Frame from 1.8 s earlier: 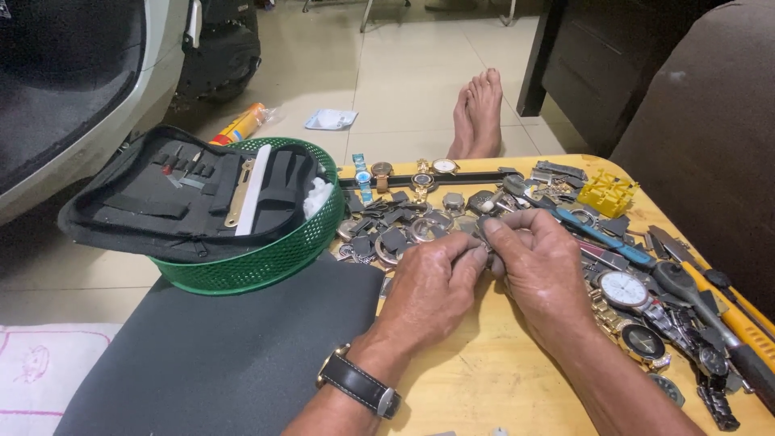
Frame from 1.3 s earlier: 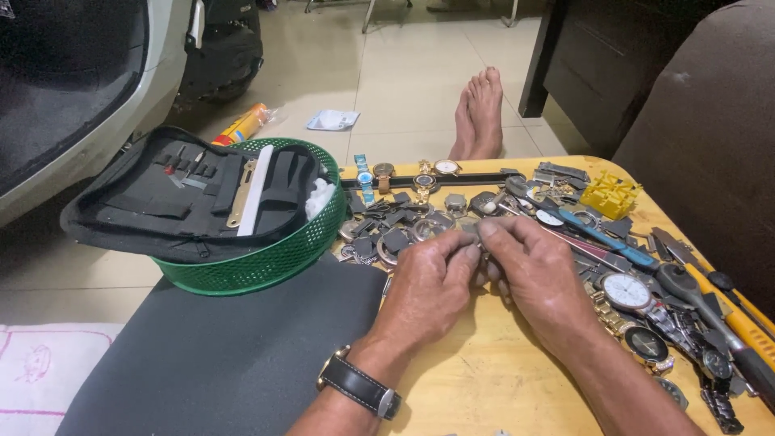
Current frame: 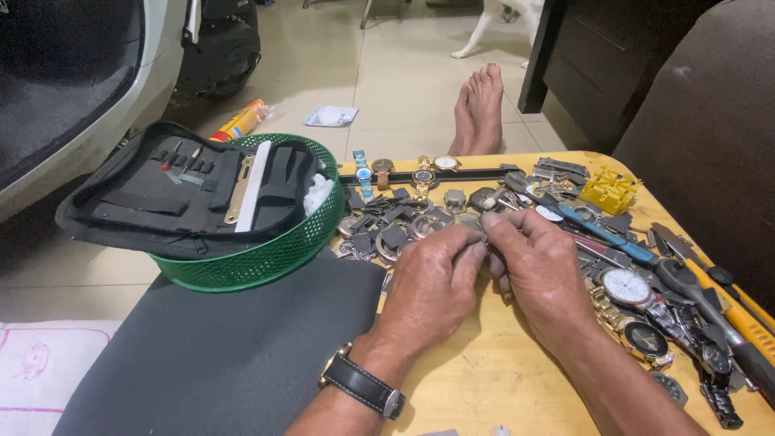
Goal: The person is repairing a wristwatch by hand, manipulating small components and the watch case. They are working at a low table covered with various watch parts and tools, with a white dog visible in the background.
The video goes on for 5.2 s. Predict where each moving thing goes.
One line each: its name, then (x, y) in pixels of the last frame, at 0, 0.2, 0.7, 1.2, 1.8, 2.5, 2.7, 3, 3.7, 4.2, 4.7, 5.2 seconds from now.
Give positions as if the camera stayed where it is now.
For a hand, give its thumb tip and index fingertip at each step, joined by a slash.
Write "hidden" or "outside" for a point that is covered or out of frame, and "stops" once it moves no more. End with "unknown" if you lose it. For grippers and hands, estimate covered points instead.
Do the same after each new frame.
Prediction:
round metal watch case: (487, 239) (482, 239) (487, 236) (488, 237) (496, 238) (491, 240) (490, 235) (496, 234) (500, 235) (506, 235) (515, 241) (507, 240)
left hand: (474, 245)/(489, 248) (472, 247)/(485, 247) (474, 248)/(490, 250) (467, 241)/(484, 251) (471, 248)/(490, 245) (471, 246)/(491, 241) (473, 246)/(492, 239) (479, 250)/(498, 240) (485, 252)/(498, 243) (501, 260)/(513, 253) (509, 274)/(525, 269) (499, 271)/(516, 263)
right hand: (487, 219)/(484, 227) (483, 225)/(479, 225) (493, 215)/(488, 226) (495, 220)/(496, 222) (512, 216)/(510, 214) (497, 223)/(494, 214) (495, 215)/(491, 208) (505, 214)/(495, 214) (501, 218)/(499, 200) (521, 209)/(518, 205) (524, 208)/(513, 211) (526, 220)/(514, 214)

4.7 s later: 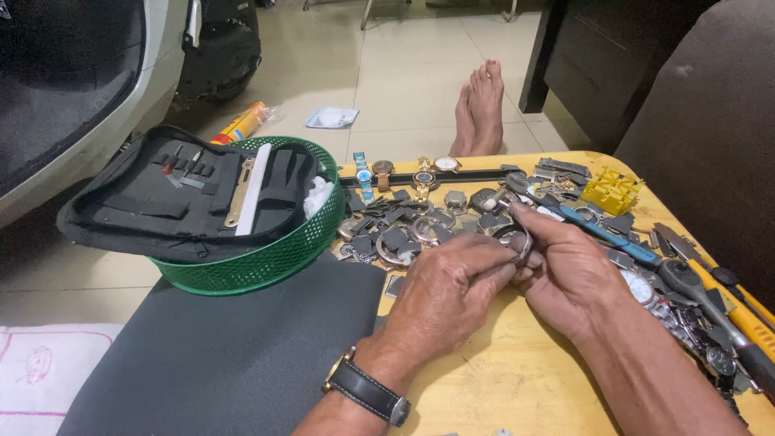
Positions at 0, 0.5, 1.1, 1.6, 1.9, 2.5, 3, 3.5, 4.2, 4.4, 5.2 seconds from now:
round metal watch case: (515, 242) (507, 241) (498, 244) (499, 241) (496, 240) (492, 238) (494, 239) (506, 243) (502, 242) stops
left hand: (509, 276)/(525, 270) (499, 272)/(516, 265) (485, 259)/(494, 264) (491, 269)/(501, 273) (488, 259)/(500, 252) (479, 259)/(493, 254) (483, 257)/(496, 251) (497, 267)/(511, 256) (486, 261)/(500, 252) (484, 258)/(498, 251) (501, 264)/(499, 270)
right hand: (524, 209)/(513, 211) (526, 221)/(514, 215) (504, 235)/(498, 213) (509, 218)/(505, 216) (505, 217)/(510, 212) (495, 221)/(501, 208) (497, 220)/(507, 211) (508, 211)/(512, 222) (503, 226)/(503, 211) (502, 221)/(505, 209) (501, 215)/(496, 208)

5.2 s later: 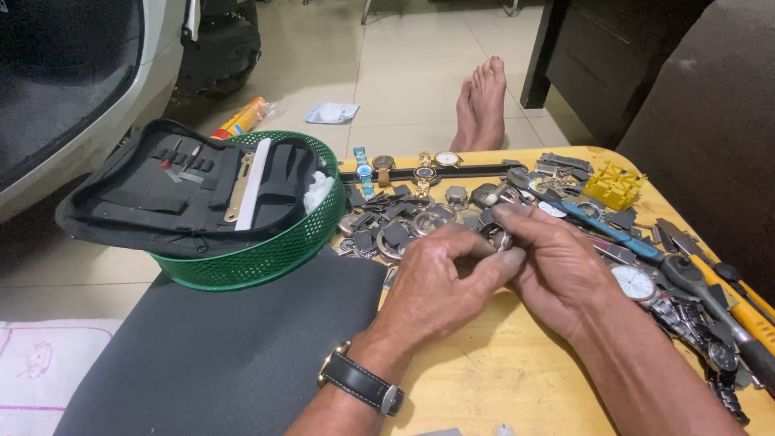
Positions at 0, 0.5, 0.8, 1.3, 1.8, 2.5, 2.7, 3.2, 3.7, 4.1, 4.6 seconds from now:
left hand: (502, 259)/(499, 265) (495, 260)/(498, 271) (497, 263)/(500, 273) (490, 259)/(498, 262) (497, 255)/(488, 266) (484, 253)/(482, 230) (490, 259)/(489, 235) (482, 254)/(486, 236) (479, 246)/(477, 231) (479, 246)/(477, 233) (485, 253)/(480, 241)

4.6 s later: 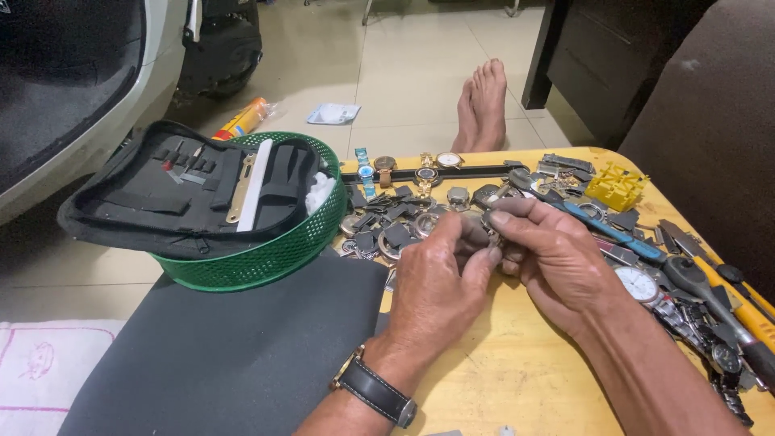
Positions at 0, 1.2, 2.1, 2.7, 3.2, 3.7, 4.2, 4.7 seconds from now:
left hand: (489, 253)/(483, 242) (479, 242)/(477, 245) (483, 252)/(484, 262) (479, 253)/(481, 265) (478, 250)/(482, 259) (484, 257)/(484, 268) (484, 257)/(483, 266) (488, 256)/(496, 255)

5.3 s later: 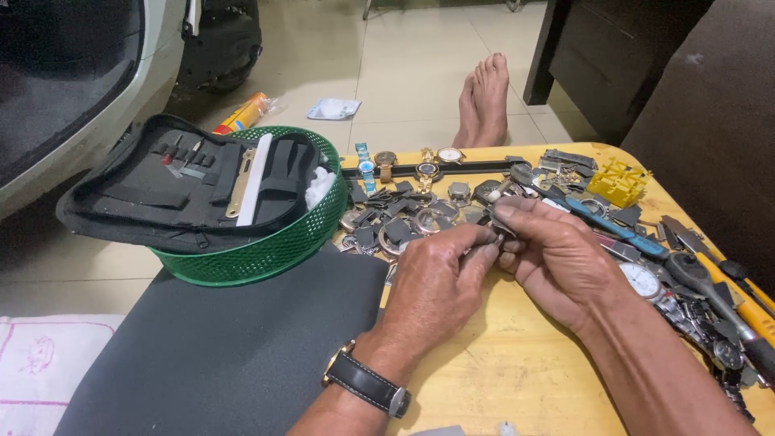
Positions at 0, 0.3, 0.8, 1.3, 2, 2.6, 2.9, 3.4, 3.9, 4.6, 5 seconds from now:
left hand: (485, 253)/(498, 247) (485, 250)/(498, 245) (484, 246)/(499, 242) (483, 237)/(487, 248) (475, 243)/(477, 257) (476, 245)/(482, 255) (476, 246)/(482, 255) (494, 250)/(497, 258) (481, 240)/(487, 251) (484, 239)/(489, 251) (488, 247)/(490, 258)

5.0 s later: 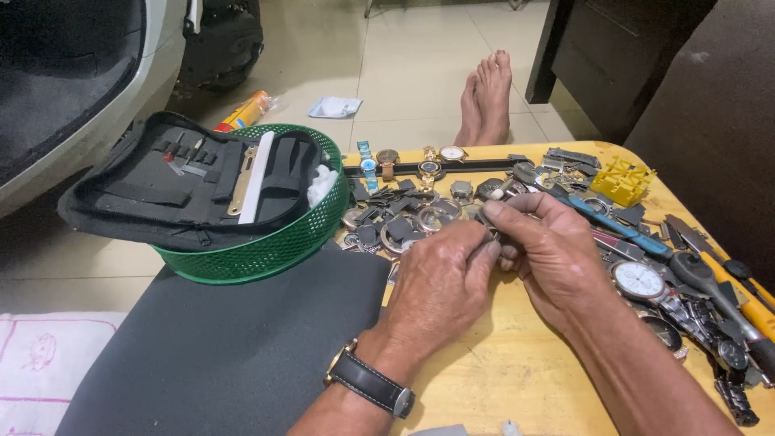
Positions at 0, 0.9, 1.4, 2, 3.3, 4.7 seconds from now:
left hand: (490, 243)/(492, 254) (485, 237)/(496, 244) (480, 232)/(486, 252) (492, 244)/(498, 260) (489, 240)/(497, 265) (474, 231)/(482, 251)
right hand: (497, 206)/(507, 204) (512, 199)/(510, 200) (501, 206)/(497, 203) (502, 205)/(503, 203) (491, 215)/(483, 209) (517, 198)/(519, 197)

